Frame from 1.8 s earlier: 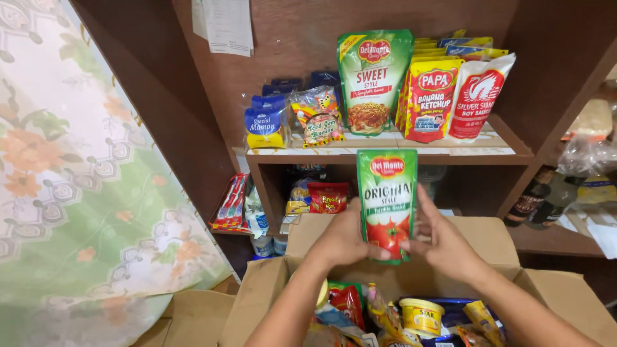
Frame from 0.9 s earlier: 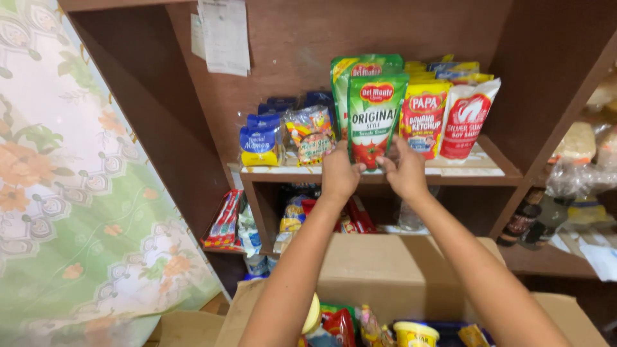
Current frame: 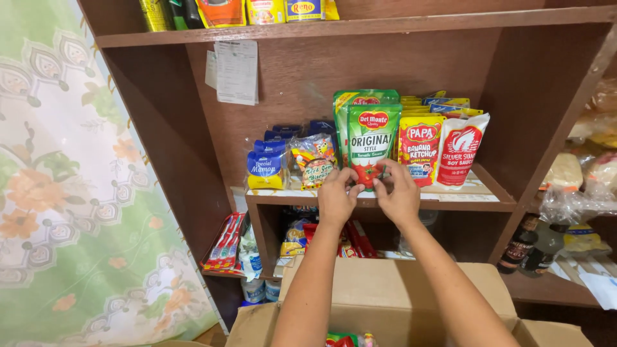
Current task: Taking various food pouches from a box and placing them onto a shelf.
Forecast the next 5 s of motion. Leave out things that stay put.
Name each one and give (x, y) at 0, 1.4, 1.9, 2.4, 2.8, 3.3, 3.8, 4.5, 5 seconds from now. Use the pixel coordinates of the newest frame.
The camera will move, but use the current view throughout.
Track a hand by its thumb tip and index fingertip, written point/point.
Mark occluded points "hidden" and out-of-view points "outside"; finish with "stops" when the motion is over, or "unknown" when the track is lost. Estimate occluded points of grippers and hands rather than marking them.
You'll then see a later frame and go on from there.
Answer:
green Del Monte Original Style tomato sauce pouch: (370, 146) (367, 144) (369, 141) (370, 141) (368, 141) (368, 141) (366, 194) stops
left hand: (363, 187)/(354, 179) (346, 107)/(337, 109) (358, 182)/(352, 181) (356, 182)/(353, 178) (358, 179)/(353, 180) (363, 183)/(355, 183) (379, 296)/(374, 297) (349, 345)/(347, 346) (349, 342)/(347, 343)
right hand: (375, 180)/(382, 161) (366, 186)/(382, 153) (367, 184)/(383, 155) (367, 181)/(385, 153) (367, 181)/(384, 150) (375, 179)/(400, 154) (394, 282)/(394, 265) outside outside/(358, 345)

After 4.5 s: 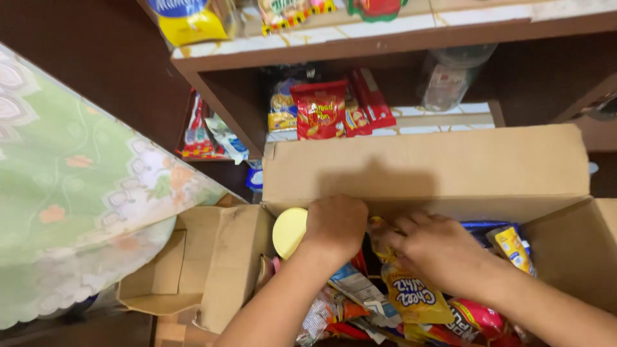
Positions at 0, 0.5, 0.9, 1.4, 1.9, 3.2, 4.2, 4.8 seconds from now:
green Del Monte Sweet Style spaghetti sauce pouch: hidden hidden (361, 244) (427, 241) (409, 199) (364, 281) (429, 221) (426, 199)
left hand: (353, 223)/(351, 223) (353, 218)/(351, 219) (384, 193)/(367, 196) (391, 186)/(394, 153) (366, 148)/(393, 157) (387, 180)/(369, 193) (424, 267)/(406, 216) (373, 199)/(396, 160)
right hand: (396, 264)/(376, 229) (367, 237)/(363, 224) (368, 238)/(363, 229) (521, 169)/(502, 174) (476, 165)/(438, 158) (362, 300)/(351, 268) (468, 214)/(437, 201) (457, 205)/(439, 186)

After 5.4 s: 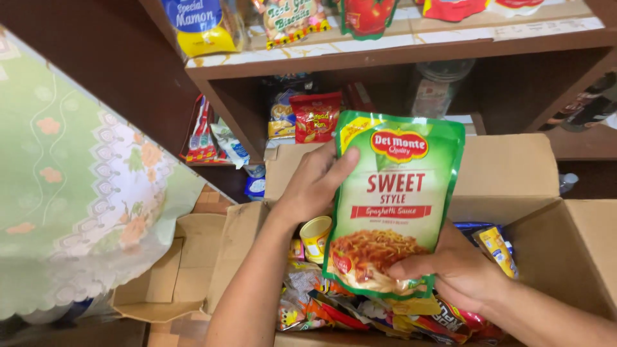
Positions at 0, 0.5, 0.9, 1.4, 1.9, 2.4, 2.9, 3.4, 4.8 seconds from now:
green Del Monte Sweet Style spaghetti sauce pouch: (393, 204) (396, 207) (413, 190) (405, 203) (413, 220) (399, 200) (375, 191) (396, 192) (391, 185)
left hand: (351, 152)/(358, 143) (366, 157)/(373, 163) (378, 161)/(373, 178) (375, 160)/(381, 153) (379, 173)/(375, 194) (348, 156)/(367, 181) (315, 128)/(346, 135) (393, 217)/(383, 159) (381, 209)/(331, 128)
right hand: (397, 269)/(379, 220) (394, 233)/(386, 207) (457, 177)/(416, 170) (455, 178)/(419, 168) (488, 170)/(435, 160) (437, 199)/(409, 170) (384, 232)/(377, 199) (426, 203)/(408, 204) (400, 213)/(412, 163)

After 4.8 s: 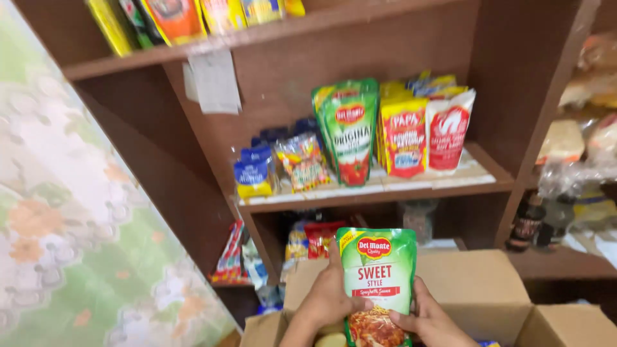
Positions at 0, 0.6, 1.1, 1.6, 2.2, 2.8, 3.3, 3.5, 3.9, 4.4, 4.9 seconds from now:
green Del Monte Sweet Style spaghetti sauce pouch: (377, 287) (350, 134) (343, 138) (342, 131) (339, 134) (341, 133) (340, 133) (341, 133) (342, 134) (348, 199) (348, 199)
left hand: (369, 304)/(328, 241) (348, 160)/(308, 120) (352, 174)/(325, 145) (352, 168)/(342, 135) (353, 176)/(334, 156) (352, 175)/(341, 161) (354, 178)/(338, 159) (356, 177)/(336, 159) (357, 176)/(337, 158) (381, 254)/(371, 232) outside
right hand: (389, 315)/(395, 272) (365, 155)/(385, 124) (359, 159)/(381, 129) (358, 156)/(381, 125) (355, 162)/(382, 128) (352, 164)/(368, 135) (351, 163)/(370, 135) (351, 164)/(373, 135) (353, 163)/(376, 134) (408, 248)/(406, 233) outside/(397, 341)

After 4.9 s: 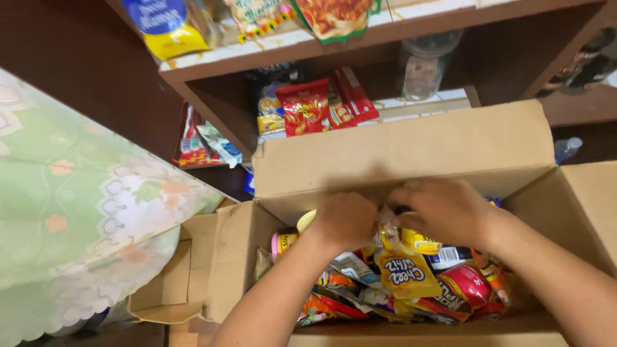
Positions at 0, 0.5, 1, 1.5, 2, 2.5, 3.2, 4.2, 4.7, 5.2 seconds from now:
red and yellow Datu Puti soy sauce pouch: (455, 291) (455, 291) (455, 291) (441, 270) (428, 250) (403, 224) (447, 204) (393, 166) (398, 155) (406, 169)
left hand: (375, 224)/(369, 221) (374, 243)/(376, 236) (394, 240)/(409, 221) (362, 239)/(369, 232) (372, 230)/(373, 219) (383, 243)/(356, 235) (424, 236)/(416, 168) (403, 219)/(380, 144) (387, 187)/(355, 123) (367, 153)/(376, 158)
right hand: (399, 218)/(393, 199) (426, 218)/(426, 218) (414, 222)/(423, 221) (415, 320)/(421, 301) (428, 216)/(429, 215) (410, 177)/(401, 175) (474, 164)/(465, 173) (407, 153)/(381, 154) (402, 184)/(401, 141) (440, 152)/(400, 148)

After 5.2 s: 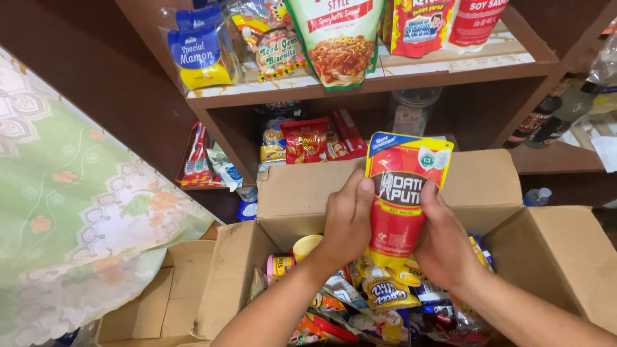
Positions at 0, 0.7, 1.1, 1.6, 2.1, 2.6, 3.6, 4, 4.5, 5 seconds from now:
red and yellow Datu Puti soy sauce pouch: (402, 198) (398, 216) (425, 190) (410, 171) (398, 200) (410, 181) (457, 96) outside outside outside
left hand: (372, 180)/(377, 186) (367, 178)/(380, 174) (406, 219)/(390, 176) (393, 228)/(399, 211) (403, 230)/(401, 188) (386, 221)/(398, 206) (442, 153)/(434, 76) (496, 33)/outside (489, 41)/outside (476, 37)/outside
right hand: (431, 183)/(396, 179) (438, 188)/(400, 187) (476, 169)/(436, 163) (399, 204)/(401, 183) (424, 180)/(400, 184) (423, 199)/(408, 180) (447, 135)/(471, 72) (503, 18)/outside (492, 33)/outside (487, 25)/outside

